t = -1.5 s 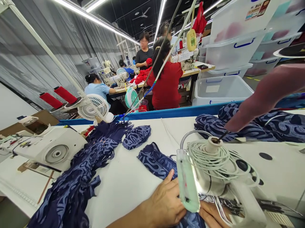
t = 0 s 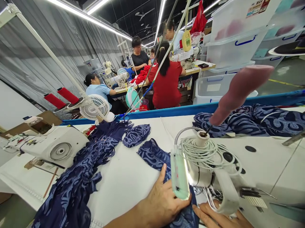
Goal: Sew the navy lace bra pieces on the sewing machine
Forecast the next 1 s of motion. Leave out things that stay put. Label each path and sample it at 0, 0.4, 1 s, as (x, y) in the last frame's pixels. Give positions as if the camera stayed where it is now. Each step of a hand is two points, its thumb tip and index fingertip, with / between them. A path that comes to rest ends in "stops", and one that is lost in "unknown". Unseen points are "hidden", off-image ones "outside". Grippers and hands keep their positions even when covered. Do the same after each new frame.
navy lace bra piece: (168, 172) (168, 171) (164, 182)
left hand: (183, 200)/(189, 197) (181, 196)/(186, 196) (204, 226)/(196, 215)

